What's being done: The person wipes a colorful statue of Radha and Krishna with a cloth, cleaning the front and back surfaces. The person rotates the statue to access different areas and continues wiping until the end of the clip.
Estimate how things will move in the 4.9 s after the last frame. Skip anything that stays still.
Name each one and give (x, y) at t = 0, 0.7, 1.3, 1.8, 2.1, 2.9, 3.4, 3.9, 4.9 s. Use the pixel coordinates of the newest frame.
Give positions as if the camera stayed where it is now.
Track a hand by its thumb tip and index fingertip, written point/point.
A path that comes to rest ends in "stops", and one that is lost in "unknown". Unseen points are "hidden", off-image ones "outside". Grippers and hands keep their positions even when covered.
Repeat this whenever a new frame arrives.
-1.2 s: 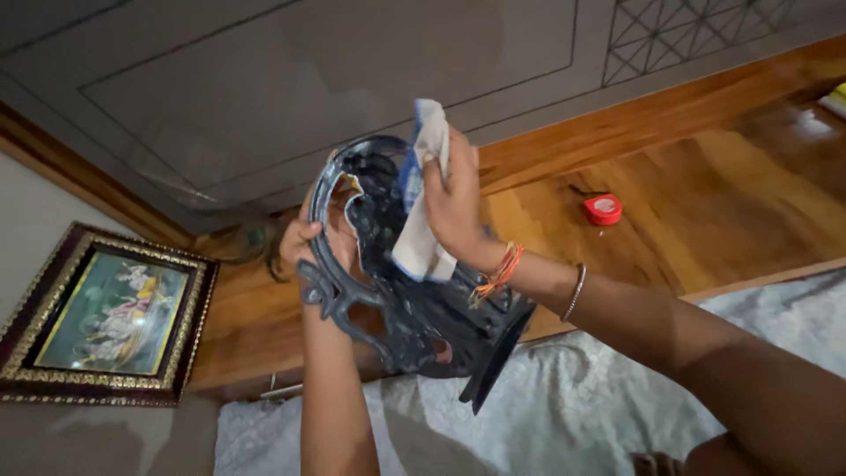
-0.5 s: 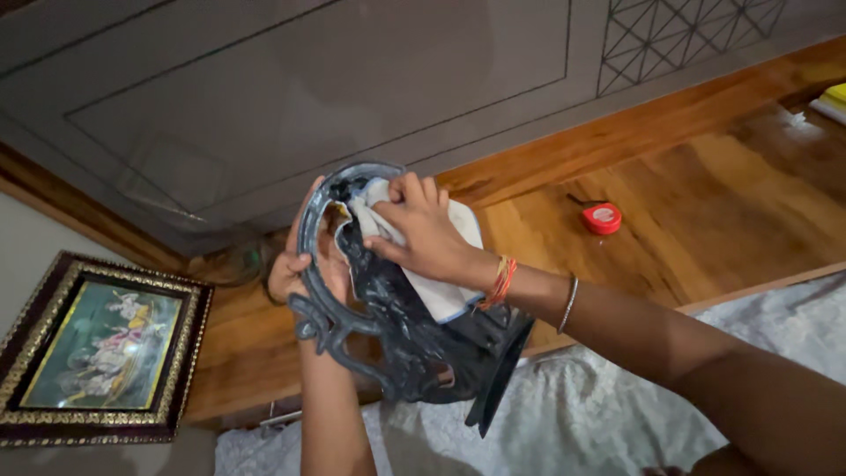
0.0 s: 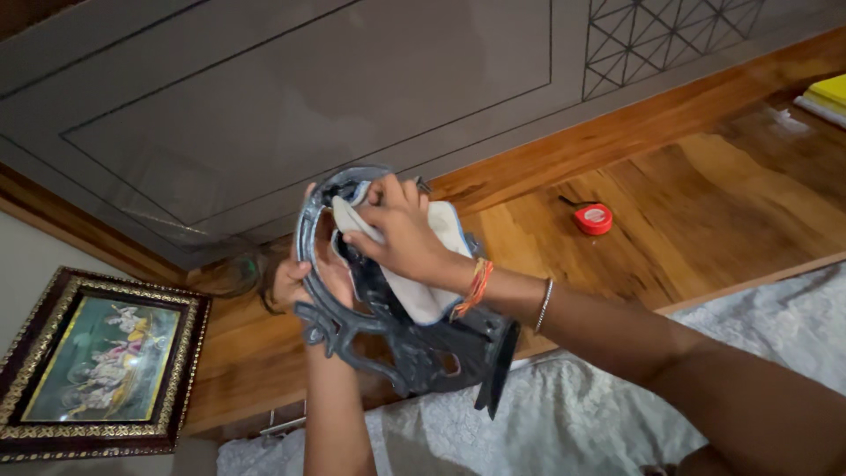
dark Radha Krishna statue: (397, 291) (400, 251) (393, 253) (390, 264) (394, 247) (397, 237) (400, 227) (399, 250) (393, 257)
white cloth with blue trim: (416, 258) (425, 228) (412, 261) (407, 264) (411, 248) (401, 232) (413, 255) (403, 243) (414, 233)
left hand: (309, 266)/(312, 191) (365, 218)/(370, 189) (364, 242)/(332, 176) (343, 237)/(327, 188) (276, 231)/(340, 203) (346, 249)/(335, 222) (332, 238)/(337, 210) (328, 254)/(332, 224) (319, 248)/(329, 222)
right hand: (352, 242)/(355, 222) (386, 201)/(390, 164) (378, 251)/(365, 223) (362, 257)/(357, 234) (378, 238)/(370, 206) (374, 238)/(370, 204) (369, 300)/(366, 237) (376, 257)/(366, 214) (419, 222)/(399, 197)

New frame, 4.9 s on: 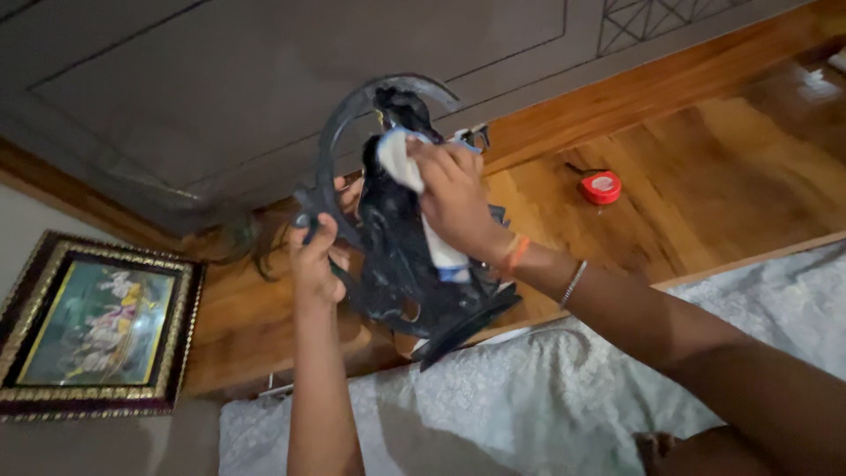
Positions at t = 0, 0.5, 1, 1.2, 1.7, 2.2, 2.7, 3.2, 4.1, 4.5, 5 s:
dark Radha Krishna statue: (403, 222) (387, 210) (403, 230) (405, 230) (401, 227) (402, 198) (392, 198) (385, 194) (385, 191) (387, 200) (404, 200)
white cloth with blue trim: (426, 198) (422, 170) (414, 162) (412, 159) (433, 201) (396, 238) (411, 265) (406, 272) (351, 260) (327, 211) (334, 203)
left hand: (327, 212)/(337, 185) (312, 217)/(319, 186) (324, 225)/(332, 199) (320, 225)/(328, 200) (318, 221)/(325, 195) (323, 208)/(332, 179) (315, 205)/(319, 180) (302, 209)/(312, 178) (259, 216)/(304, 166) (296, 212)/(303, 179) (290, 215)/(312, 184)
right hand: (431, 186)/(411, 159) (416, 167)/(420, 145) (368, 161)/(373, 123) (377, 172)/(380, 134) (418, 211)/(406, 180) (381, 282)/(353, 245) (401, 299)/(374, 257) (390, 302)/(364, 260) (358, 285)/(326, 249) (305, 218)/(304, 151) (312, 214)/(300, 151)

